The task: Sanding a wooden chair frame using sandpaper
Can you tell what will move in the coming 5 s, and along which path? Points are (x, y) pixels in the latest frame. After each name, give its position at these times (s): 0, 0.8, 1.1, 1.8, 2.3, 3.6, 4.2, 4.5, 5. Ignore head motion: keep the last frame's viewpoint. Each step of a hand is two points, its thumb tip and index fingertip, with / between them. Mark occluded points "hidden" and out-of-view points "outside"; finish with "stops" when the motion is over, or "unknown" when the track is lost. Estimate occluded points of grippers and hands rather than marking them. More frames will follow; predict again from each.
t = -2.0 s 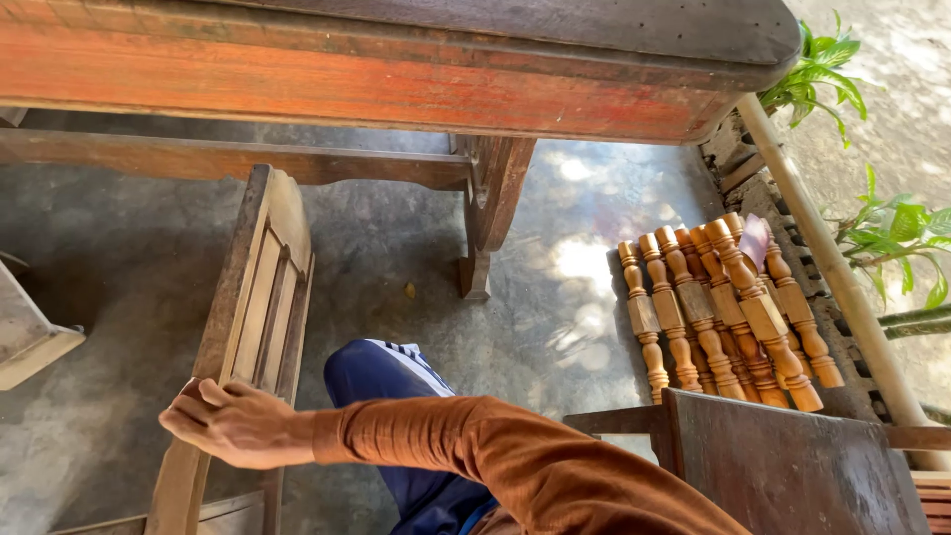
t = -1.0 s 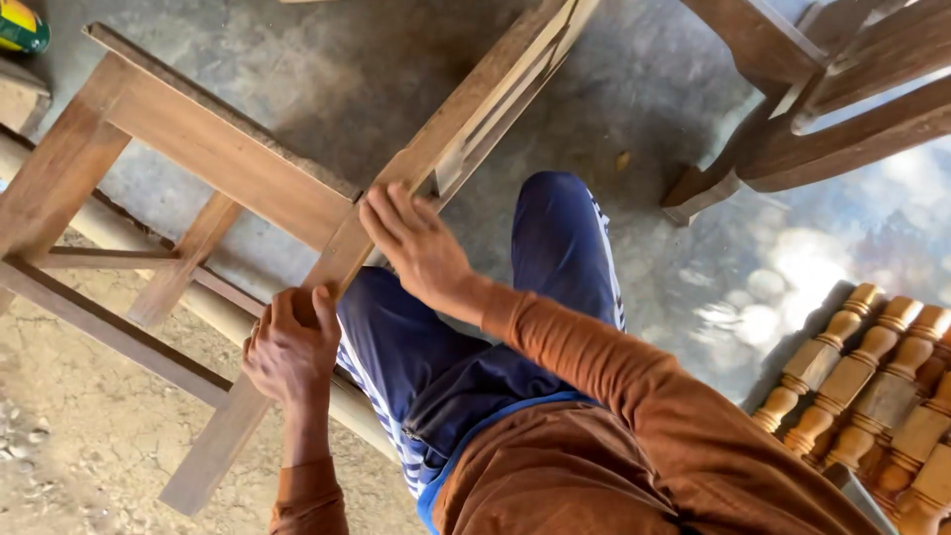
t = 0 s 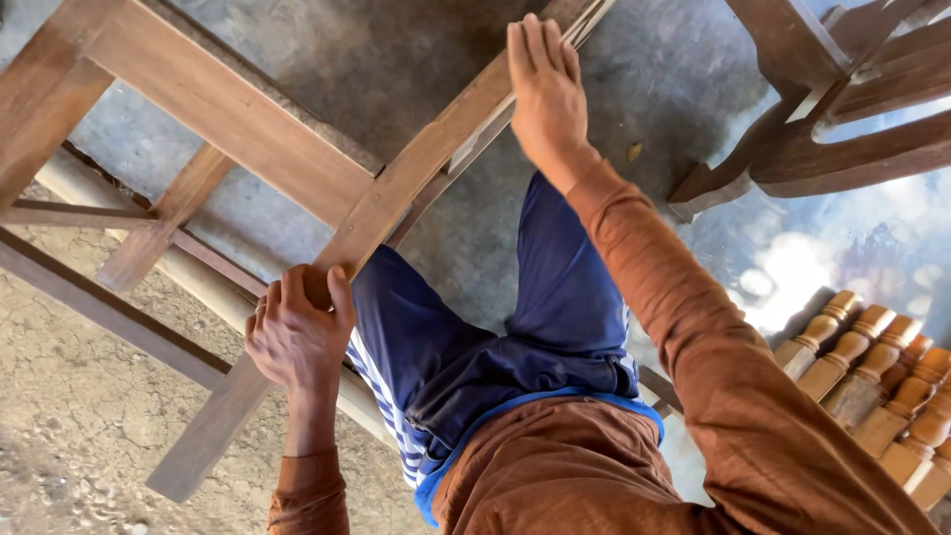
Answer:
wooden chair: (369, 220) (362, 224) (363, 228) (370, 228) (365, 236) (354, 242) (346, 253) (337, 254) (338, 256)
folded red-brown sandpaper: hidden hidden (502, 109) (510, 87) (518, 69) (447, 142) (536, 42) outside (475, 123)
left hand: (330, 265)/(321, 291) (337, 269)/(309, 285) (334, 273)/(309, 288) (341, 280)/(304, 285) (338, 289)/(305, 291) (322, 281)/(299, 297) (317, 286)/(292, 306) stops
right hand: (526, 95)/(510, 37) (495, 107)/(486, 45) (522, 126)/(491, 73) (426, 186)/(412, 142) (478, 112)/(488, 67) (428, 178)/(426, 126) (523, 90)/(534, 40) (552, 31)/outside (474, 143)/(484, 86)

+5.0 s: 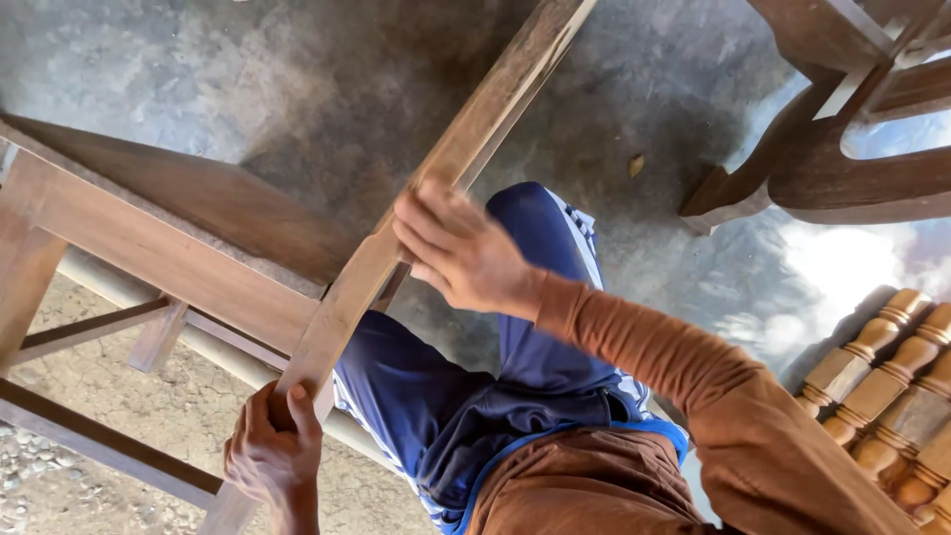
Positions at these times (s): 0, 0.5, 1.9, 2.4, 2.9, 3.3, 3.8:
wooden chair: (319, 342) (303, 348) (362, 267) (335, 283) (298, 301) (281, 301) (295, 344)
folded red-brown sandpaper: (416, 215) hidden (433, 171) (539, 24) (527, 29) (516, 33) (504, 37)
left hand: (291, 384)/(280, 394) (408, 282)/(370, 253) (416, 242)/(371, 223) (412, 240)/(371, 225) (410, 238)/(373, 232) (410, 238)/(370, 228) (405, 251)/(366, 250)
right hand: (423, 228)/(413, 184) (436, 199)/(423, 142) (426, 237)/(442, 124) (542, 9)/(535, 1) outside/(546, 30) (447, 81)/(470, 20) (451, 68)/(497, 57)

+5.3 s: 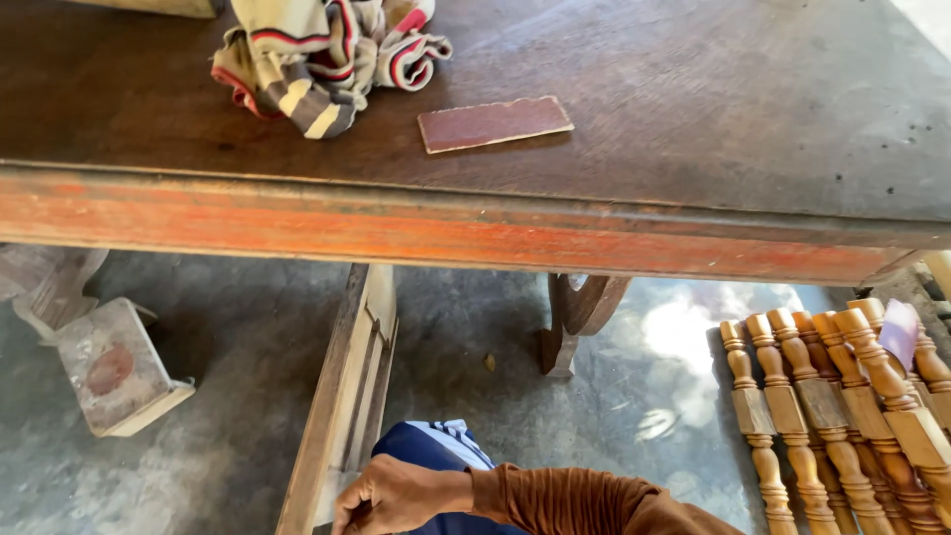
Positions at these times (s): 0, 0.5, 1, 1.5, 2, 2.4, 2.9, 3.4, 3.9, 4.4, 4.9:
folded red-brown sandpaper: (358, 520) (366, 521) (360, 530) (337, 513) (320, 508) (350, 459) (338, 399) (341, 399) stops
right hand: outside (339, 522)/(341, 522) (350, 501)/(350, 499) outside/(331, 511) (361, 496)/(324, 500) (372, 464)/(360, 468) (345, 395)/(324, 400) (357, 416)/(332, 410) (359, 409)/(334, 407) stops

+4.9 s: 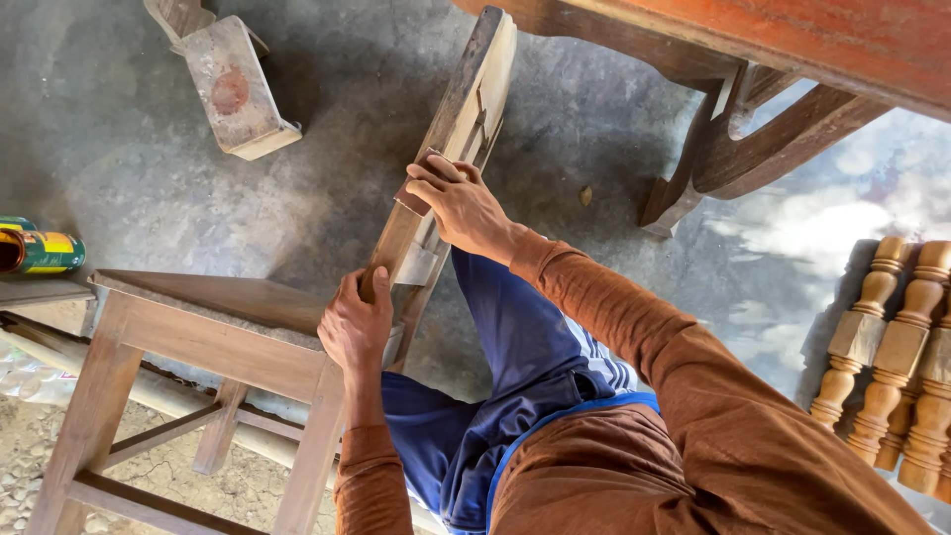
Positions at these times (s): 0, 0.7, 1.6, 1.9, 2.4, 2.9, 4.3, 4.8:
wooden chair: (330, 383) (333, 369) (317, 353) (328, 345) (317, 344) (304, 350) (305, 329) (316, 316)
folded red-brown sandpaper: (421, 186) (421, 183) (417, 178) (413, 181) (418, 176) (400, 209) (419, 167) (414, 187)
left hand: (380, 272)/(366, 279) (380, 270)/(366, 275) (377, 266)/(362, 278) (377, 269)/(362, 278) (376, 269)/(363, 278) (375, 265)/(358, 270) (350, 276)/(361, 284) (350, 277)/(360, 287)
right hand: (433, 202)/(406, 189) (437, 198)/(401, 182) (426, 204)/(400, 179) (421, 208)/(400, 180) (423, 200)/(408, 174) (405, 235)/(383, 216) (439, 181)/(414, 171) (438, 173)/(420, 151)

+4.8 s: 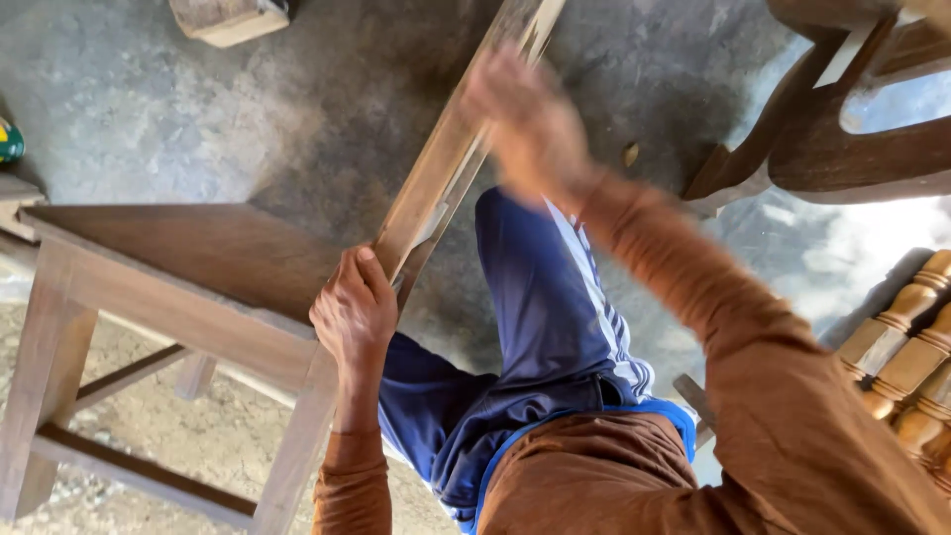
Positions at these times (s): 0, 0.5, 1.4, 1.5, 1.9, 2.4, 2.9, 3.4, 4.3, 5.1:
folded red-brown sandpaper: (450, 143) (440, 165) (464, 117) (509, 55) (525, 6) (457, 135) (464, 129) (526, 4) outside hidden
right hand: (483, 127)/(465, 95) (461, 185)/(426, 163) (447, 182)/(438, 115) (470, 109)/(487, 34) (497, 48)/outside (434, 186)/(449, 92) (450, 194)/(445, 128) (493, 46)/outside (487, 23)/outside (466, 92)/(485, 29)

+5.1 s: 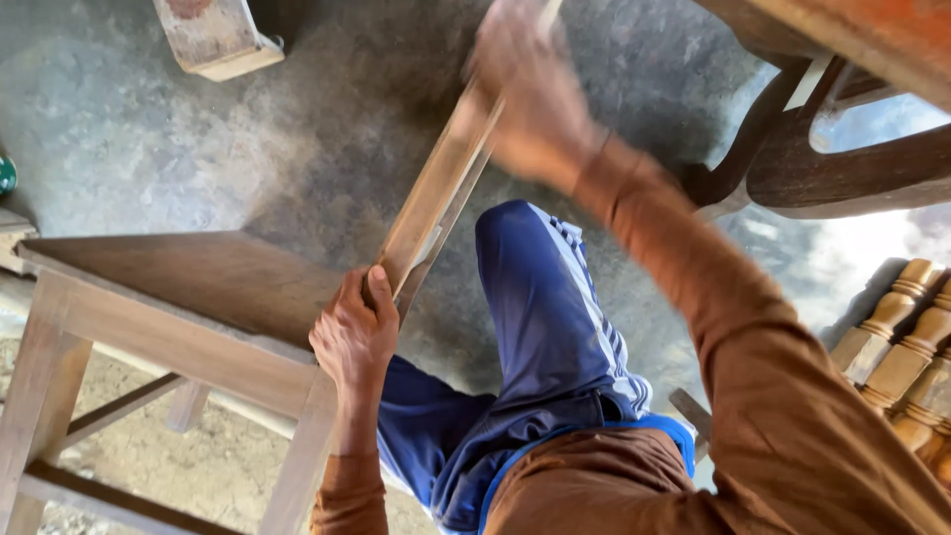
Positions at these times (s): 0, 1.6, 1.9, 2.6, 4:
folded red-brown sandpaper: hidden hidden (570, 12) (514, 44) (531, 9)

